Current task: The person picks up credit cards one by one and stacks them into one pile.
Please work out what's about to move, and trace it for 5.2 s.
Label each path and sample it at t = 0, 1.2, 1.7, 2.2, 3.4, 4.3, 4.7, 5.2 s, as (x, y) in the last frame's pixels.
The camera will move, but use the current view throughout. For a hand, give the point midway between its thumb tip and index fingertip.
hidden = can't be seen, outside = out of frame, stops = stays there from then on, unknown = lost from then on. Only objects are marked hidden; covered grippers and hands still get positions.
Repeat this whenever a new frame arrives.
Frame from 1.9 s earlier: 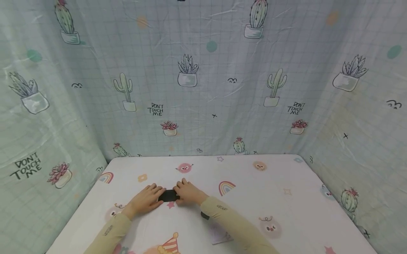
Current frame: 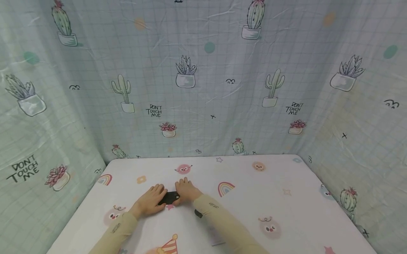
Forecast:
black credit card: (169, 198) (170, 197) (169, 197) (172, 197) (178, 202) (186, 212) (191, 215) (198, 218)
left hand: (165, 198) (165, 199) (165, 199) (166, 199) (173, 204) (179, 215) (184, 217) (190, 221)
right hand: (174, 197) (174, 198) (174, 198) (175, 197) (183, 202) (190, 213) (195, 215) (202, 218)

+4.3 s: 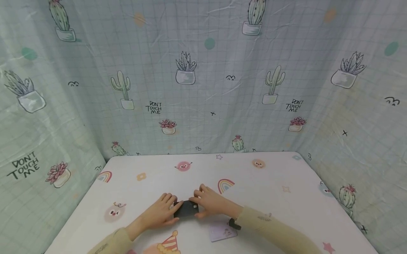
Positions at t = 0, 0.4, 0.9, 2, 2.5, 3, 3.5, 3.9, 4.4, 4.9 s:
black credit card: (186, 209) (191, 212) (198, 215) (211, 222) (217, 224) (220, 226) (222, 228) stops
left hand: (180, 211) (184, 214) (190, 218) (202, 225) (207, 227) (211, 230) (212, 232) stops
right hand: (190, 210) (195, 212) (202, 215) (216, 221) (222, 222) (225, 224) (226, 227) stops

